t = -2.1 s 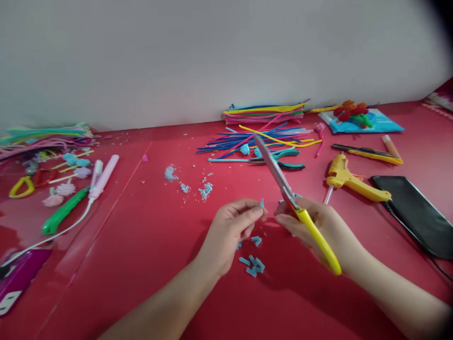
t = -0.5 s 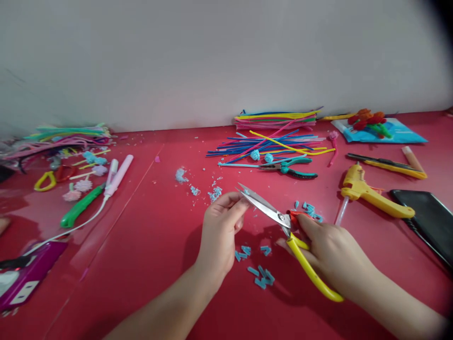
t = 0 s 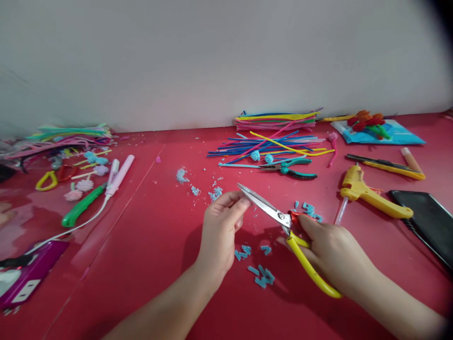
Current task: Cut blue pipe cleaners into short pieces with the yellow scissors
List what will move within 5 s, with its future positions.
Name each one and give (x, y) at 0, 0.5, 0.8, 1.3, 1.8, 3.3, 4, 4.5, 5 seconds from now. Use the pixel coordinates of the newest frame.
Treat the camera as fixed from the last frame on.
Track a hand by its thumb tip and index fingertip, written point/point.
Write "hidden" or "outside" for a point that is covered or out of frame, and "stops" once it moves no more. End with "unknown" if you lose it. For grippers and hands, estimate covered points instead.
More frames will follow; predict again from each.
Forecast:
yellow-handled scissors: (285, 223) (299, 221) (304, 227) (318, 199) (307, 200) (290, 211) (290, 211) (294, 206) (314, 206)
short blue pipe cleaner piece: (244, 194) (256, 199) (285, 229) hidden hidden hidden hidden hidden hidden
short blue pipe cleaner piece: (264, 247) (264, 247) (264, 247) (264, 247) (264, 247) (276, 229) (276, 224) (265, 206) (259, 204)
left hand: (248, 201)/(250, 199) (257, 204)/(256, 204) (279, 233)/(284, 235) (267, 216)/(267, 226) (256, 223)/(268, 221) (275, 233)/(276, 235) (275, 231)/(276, 231) (266, 213)/(265, 214) (262, 207)/(260, 209)
right hand: (290, 238)/(304, 238) (294, 230)/(305, 236) (297, 236)/(302, 238) (314, 213)/(317, 218) (311, 209)/(318, 214) (280, 227)/(288, 236) (284, 225)/(286, 231) (291, 221)/(303, 222) (305, 221)/(307, 235)

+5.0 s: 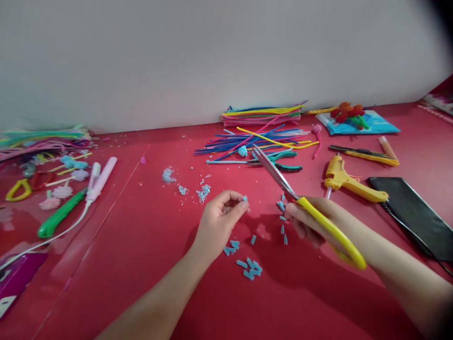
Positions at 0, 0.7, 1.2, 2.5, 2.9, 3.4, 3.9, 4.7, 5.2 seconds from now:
yellow-handled scissors: (296, 198) (275, 213) (277, 213) (272, 217) stops
short blue pipe cleaner piece: (245, 199) (238, 193) (229, 189) (225, 188) stops
left hand: (246, 202)/(245, 205) (239, 198)/(238, 198) (231, 196)/(233, 197) (229, 195)/(229, 196) stops
right hand: (287, 213)/(291, 226) (278, 229)/(290, 223) (277, 227)/(288, 223) (275, 231)/(289, 227) (275, 231)/(289, 227) (275, 229)/(290, 226) (274, 232)/(291, 228) stops

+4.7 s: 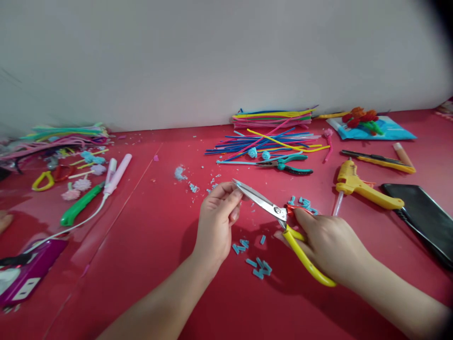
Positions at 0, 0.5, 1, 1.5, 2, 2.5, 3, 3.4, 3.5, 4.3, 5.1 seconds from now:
yellow-handled scissors: (282, 218) (282, 218) (288, 212) (309, 203) (304, 211) (312, 195) (313, 194) (296, 208) (295, 208) (283, 217) (283, 218)
short blue pipe cleaner piece: (239, 186) (239, 187) (240, 187) (274, 209) (286, 226) (287, 212) (278, 214) (278, 221) (277, 222) (244, 188) (242, 189)
left hand: (241, 193)/(242, 192) (240, 194)/(241, 193) (242, 193)/(243, 194) (274, 213)/(276, 219) (284, 219)/(288, 233) (271, 215)/(271, 219) (277, 219)/(277, 222) (280, 224)/(278, 225) (280, 224)/(278, 225) (246, 200)/(242, 199) (245, 198)/(244, 197)
right hand: (286, 233)/(303, 232) (286, 233)/(302, 233) (288, 227)/(304, 225) (291, 217)/(287, 216) (289, 225)/(290, 228) (296, 211)/(298, 217) (294, 213)/(301, 221) (284, 221)/(286, 224) (285, 221)/(287, 224) (284, 232)/(299, 228) (285, 232)/(301, 230)

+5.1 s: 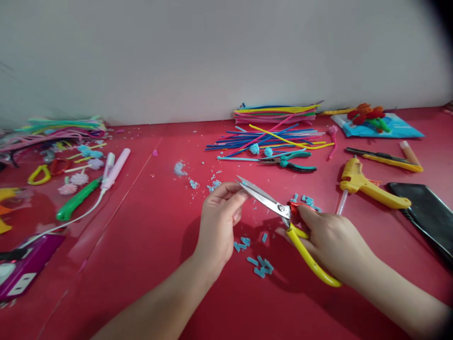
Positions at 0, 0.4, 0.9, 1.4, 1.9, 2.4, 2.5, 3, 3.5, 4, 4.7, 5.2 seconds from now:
yellow-handled scissors: (285, 216) (286, 216) (293, 206) (318, 200) (308, 212) (285, 216) (284, 215) (284, 216) (284, 216) (284, 216) (285, 216) (299, 210)
short blue pipe cleaner piece: (244, 185) (244, 184) (253, 190) (292, 225) (280, 213) (246, 184) (245, 183) (243, 184) (242, 184) (242, 184) (242, 184) (253, 188)
left hand: (247, 195)/(246, 194) (247, 194)/(245, 193) (255, 197)/(254, 194) (290, 225)/(294, 229) (280, 216)/(279, 218) (248, 194)/(247, 193) (247, 193)/(246, 195) (246, 193)/(246, 194) (245, 194)/(244, 191) (244, 193)/(245, 191) (244, 192)/(246, 192) (253, 194)/(255, 193)
right hand: (288, 230)/(304, 228) (286, 230)/(304, 226) (292, 221)/(306, 218) (298, 217)/(299, 227) (292, 224)/(303, 225) (286, 232)/(301, 228) (286, 231)/(301, 227) (287, 230)/(301, 228) (287, 230)/(302, 227) (289, 230)/(304, 229) (290, 229)/(305, 229) (293, 220)/(307, 225)

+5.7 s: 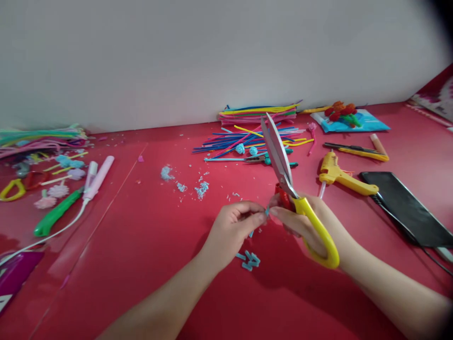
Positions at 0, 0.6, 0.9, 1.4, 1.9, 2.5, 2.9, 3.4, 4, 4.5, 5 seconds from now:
yellow-handled scissors: (292, 195) (280, 205) (270, 209) (269, 210) (269, 210) (286, 204) (299, 189) (292, 185) (279, 205) stops
short blue pipe cleaner piece: (267, 212) (248, 195) (228, 187) (226, 185) (226, 185) (263, 210) (280, 194) hidden hidden hidden hidden
short blue pipe cleaner piece: (251, 234) (251, 234) (251, 234) (251, 234) (251, 234) (251, 234) (251, 234) (258, 229) (267, 222) stops
left hand: (265, 214)/(269, 219) (250, 203)/(248, 200) (231, 194)/(230, 190) (228, 193)/(228, 190) (228, 192)/(229, 189) (261, 215)/(262, 217) (258, 213)/(258, 218) (252, 227)/(250, 227) (265, 226)/(264, 229) (266, 226)/(267, 227) (267, 226)/(269, 227)
right hand: (275, 212)/(275, 216) (273, 219)/(287, 216) (269, 223)/(282, 216) (272, 222)/(284, 217) (274, 221)/(287, 219) (271, 213)/(272, 213) (283, 201)/(287, 204) (296, 195)/(301, 198) (274, 221)/(275, 225) (275, 224)/(279, 226) (276, 223)/(279, 225)

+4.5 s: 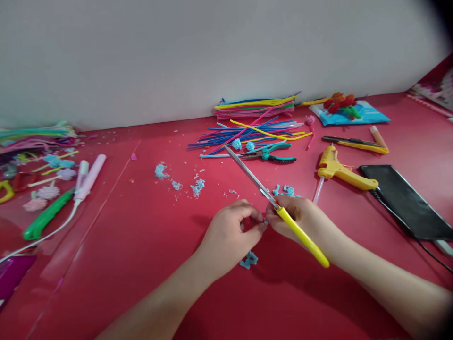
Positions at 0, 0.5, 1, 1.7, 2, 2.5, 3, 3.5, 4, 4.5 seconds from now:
yellow-handled scissors: (275, 205) (276, 205) (273, 202) (266, 207) (266, 207) (267, 207) (269, 205) (287, 193) (284, 195) (281, 185)
short blue pipe cleaner piece: (265, 223) (266, 221) (236, 188) (224, 181) (223, 181) (223, 182) (222, 182) (254, 200) (264, 213) (238, 191)
left hand: (263, 224)/(264, 225) (264, 224)/(266, 224) (239, 196)/(237, 194) (224, 191)/(225, 191) (224, 191)/(224, 190) (224, 190)/(225, 188) (222, 189)/(223, 188) (253, 204)/(256, 205) (267, 218)/(267, 219) (241, 192)/(241, 193)
right hand: (272, 221)/(276, 223) (273, 221)/(276, 223) (270, 220)/(283, 213) (268, 221)/(280, 214) (268, 220)/(282, 216) (270, 220)/(284, 217) (269, 219)/(286, 217) (269, 207)/(271, 214) (273, 213)/(273, 218) (276, 198)/(283, 201)

